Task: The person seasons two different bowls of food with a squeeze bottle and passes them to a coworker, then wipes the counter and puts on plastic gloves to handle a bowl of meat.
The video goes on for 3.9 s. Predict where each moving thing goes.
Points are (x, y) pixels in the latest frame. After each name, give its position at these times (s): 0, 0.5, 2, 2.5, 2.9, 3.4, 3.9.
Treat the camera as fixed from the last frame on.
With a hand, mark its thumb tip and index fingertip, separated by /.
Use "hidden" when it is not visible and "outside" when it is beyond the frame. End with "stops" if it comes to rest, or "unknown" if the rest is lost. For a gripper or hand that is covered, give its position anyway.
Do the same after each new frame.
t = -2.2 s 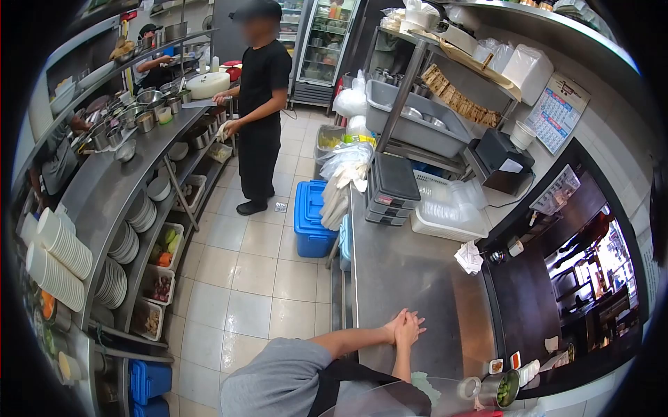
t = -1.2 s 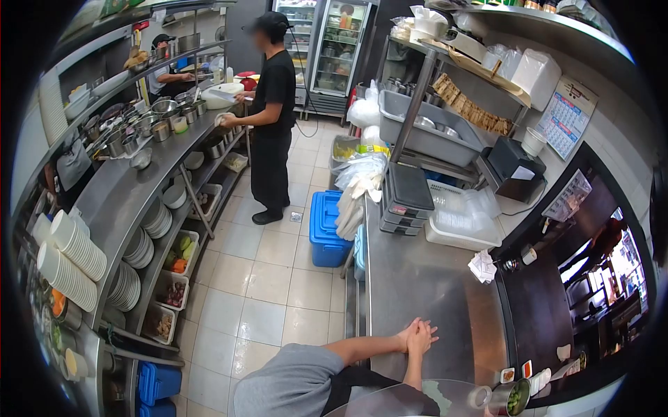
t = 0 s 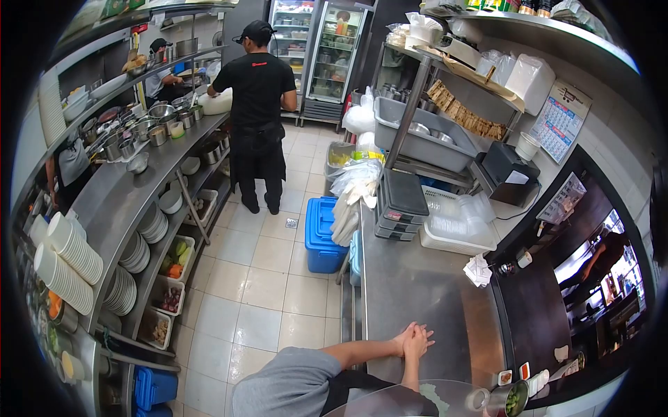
right hand: (412, 327)/(415, 328) (413, 327)/(415, 328) (413, 327)/(415, 328) (412, 340)/(425, 333) (457, 411)/(461, 403) outside outside

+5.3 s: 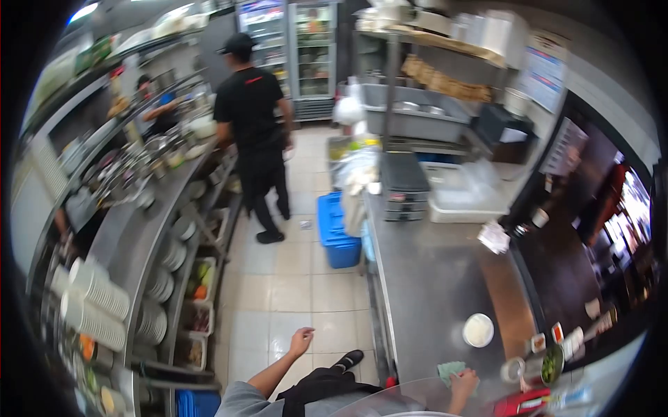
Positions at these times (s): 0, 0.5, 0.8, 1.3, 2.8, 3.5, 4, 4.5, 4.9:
left hand: (312, 335)/(313, 329) (279, 385)/(278, 385) (254, 350)/(254, 351) (234, 319)/(236, 323) (226, 182)/(235, 187) (203, 179)/(211, 181) (205, 177)/(213, 180) (204, 170)/(211, 175) (201, 169)/(207, 171)
right hand: (449, 379)/(459, 376) (328, 332)/(337, 317) (237, 314)/(236, 304) (229, 262)/(232, 263) (271, 225)/(275, 227) (228, 213)/(231, 215) (252, 212)/(257, 213) (233, 211)/(236, 213) (247, 210)/(251, 212)

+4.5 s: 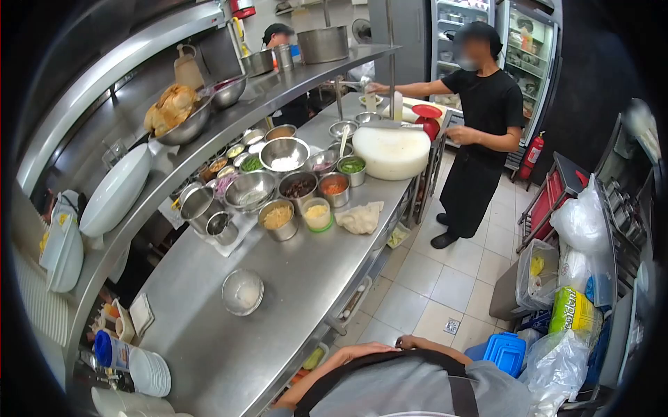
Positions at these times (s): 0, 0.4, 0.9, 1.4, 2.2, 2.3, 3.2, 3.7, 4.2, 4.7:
square white dish of meat and green peppers: (372, 100) (372, 100) (372, 100) (372, 100) (372, 100) (372, 100) (372, 100) (494, 366) outside hidden
left hand: (391, 349)/(400, 353) (387, 351)/(396, 347) (419, 357)/(430, 357) (430, 370)/(439, 369) (409, 414)/(414, 416) (410, 414)/(415, 416) (460, 320)/(463, 310) (466, 376)/(478, 358) outside unknown
right hand: (394, 348)/(395, 347) (414, 351)/(415, 350) (403, 347)/(406, 347) (429, 371)/(431, 373) (403, 409)/(399, 411) (409, 411)/(405, 413) (531, 325)/(520, 315) (524, 372)/(511, 358) outside unknown

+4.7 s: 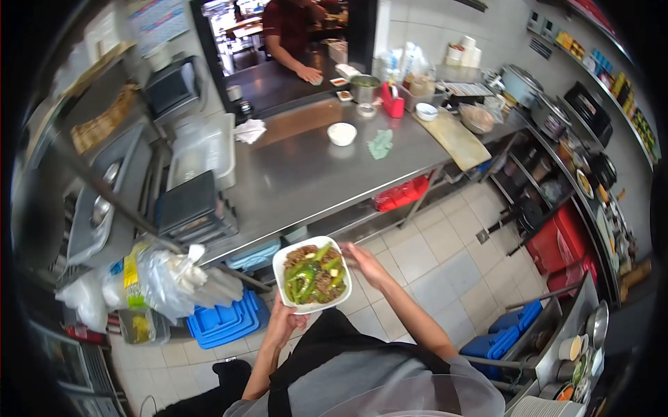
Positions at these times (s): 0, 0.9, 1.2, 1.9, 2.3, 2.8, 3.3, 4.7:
square white dish of meat and green peppers: (312, 274) (382, 137) (392, 128) (394, 122) (391, 124) (389, 132) stops
translucent squeeze bottle of sauce: hidden (429, 86) (429, 86) (431, 79) (411, 113) (415, 109) (435, 75) (428, 87)
green cloth: (380, 144) (380, 144) (380, 144) (380, 144) (380, 144) (380, 144) (408, 118) (409, 131)
left hand: (294, 308)/(290, 284) (365, 167)/(360, 158) (379, 155)/(372, 147) (380, 138)/(373, 137) (381, 140)/(372, 136) (376, 141)/(369, 140) (417, 133)/(415, 131) (375, 121)/(373, 122)
right hand: (351, 245)/(337, 245) (411, 119)/(412, 120) (428, 96)/(434, 93) (428, 83)/(429, 77) (417, 112)/(409, 108) (415, 111)/(411, 108) (430, 75)/(441, 68) (388, 122)/(386, 120)

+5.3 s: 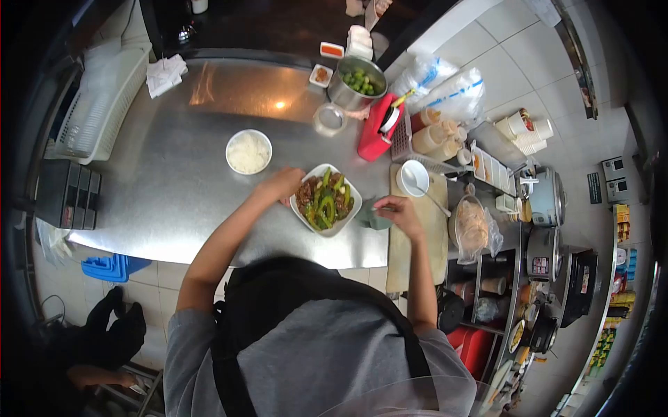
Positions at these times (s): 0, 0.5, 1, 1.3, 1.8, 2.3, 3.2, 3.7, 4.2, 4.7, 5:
small white bowl of rice: (248, 151) (248, 151) (248, 151) (248, 151) (248, 151) (248, 151) (248, 151) (248, 151) (251, 131) (236, 28) (238, 14)
square white dish of meat and green peppers: (326, 199) (325, 199) (325, 200) (326, 200) (323, 200) (322, 189) (271, 34) stops
green cloth: (374, 213) (376, 216) (366, 218) (366, 219) (339, 242) (356, 225) (350, 217) (352, 223) stops
left hand: (298, 181)/(302, 186) (295, 195)/(298, 191) (297, 199)/(297, 193) (299, 207)/(297, 195) (306, 217)/(296, 202) (306, 209)/(297, 197) (271, 40)/(266, 41) (232, 141)/(225, 130) (261, 159)/(229, 111) (230, 52)/(204, 20) (236, 38)/(212, 9)
right hand: (377, 215)/(376, 209) (350, 221)/(349, 216) (351, 234)/(344, 225) (351, 238)/(344, 227) (344, 234)/(337, 231) (350, 238)/(362, 232) (350, 228)/(351, 225) (302, 179)/(300, 174) (297, 175)/(304, 160) (291, 182)/(293, 170) (291, 182)/(290, 170)

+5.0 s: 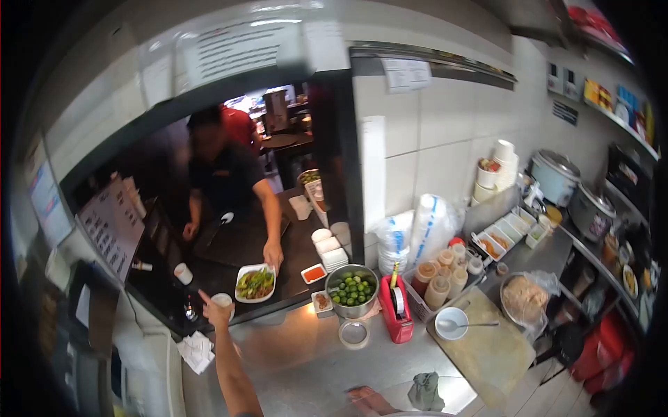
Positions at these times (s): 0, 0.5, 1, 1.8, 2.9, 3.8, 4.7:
small white bowl of rice: (221, 304) (220, 320) (220, 320) (220, 320) (220, 320) (220, 320) hidden
left hand: (234, 307)/(197, 291) (322, 362)/(326, 363) (383, 381)/(376, 382) stops

